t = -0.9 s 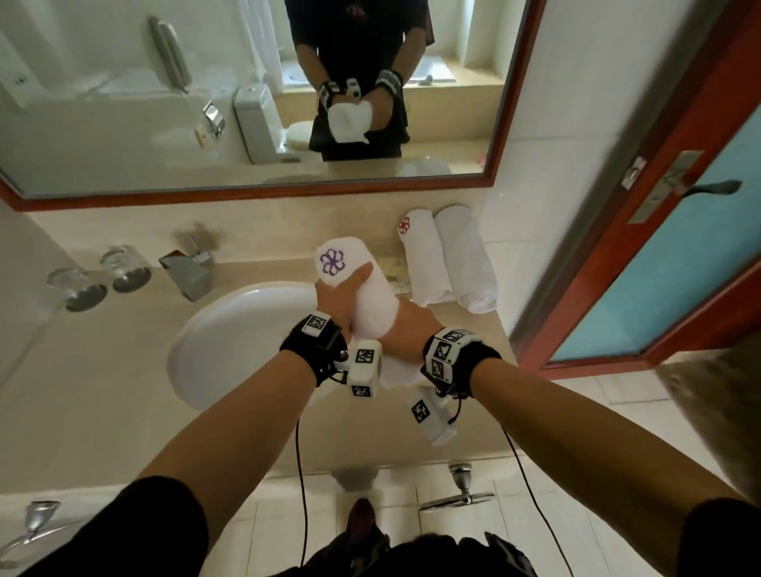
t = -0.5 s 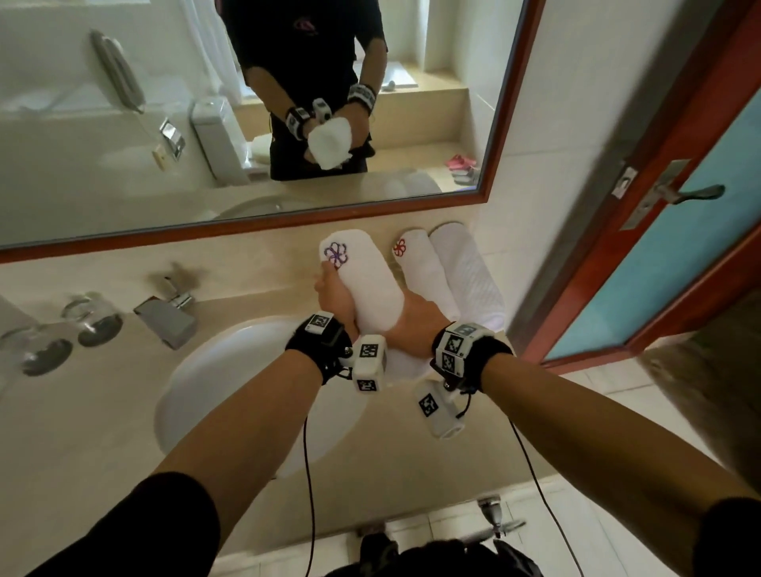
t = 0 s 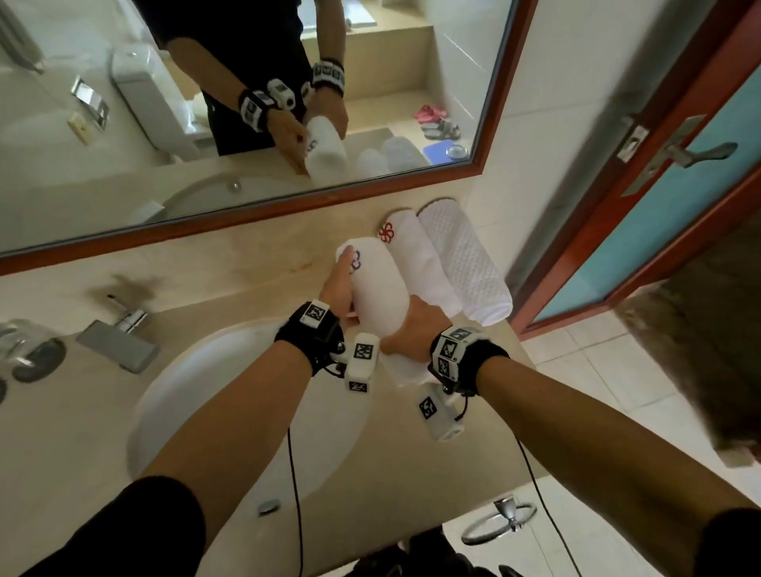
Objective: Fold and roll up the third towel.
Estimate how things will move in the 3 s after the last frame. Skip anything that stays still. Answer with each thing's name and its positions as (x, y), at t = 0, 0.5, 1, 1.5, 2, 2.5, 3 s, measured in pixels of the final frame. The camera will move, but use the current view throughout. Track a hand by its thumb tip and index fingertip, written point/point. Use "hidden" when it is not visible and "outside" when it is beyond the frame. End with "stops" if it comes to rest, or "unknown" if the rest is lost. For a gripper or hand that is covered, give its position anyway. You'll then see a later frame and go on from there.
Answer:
rolled white towel with purple flower: (383, 301) (379, 269) (380, 276) stops
left hand: (362, 251)/(366, 275) (384, 245)/(352, 256) (390, 256)/(344, 248) (403, 260)/(350, 245) (399, 258)/(349, 246) (397, 259)/(354, 251) (395, 255)/(347, 249)
right hand: (370, 345)/(396, 313) (384, 270)/(403, 268) (432, 251)/(463, 236) (432, 242)/(457, 236) (444, 236)/(464, 231) (442, 236)/(458, 238) (449, 228)/(473, 233)

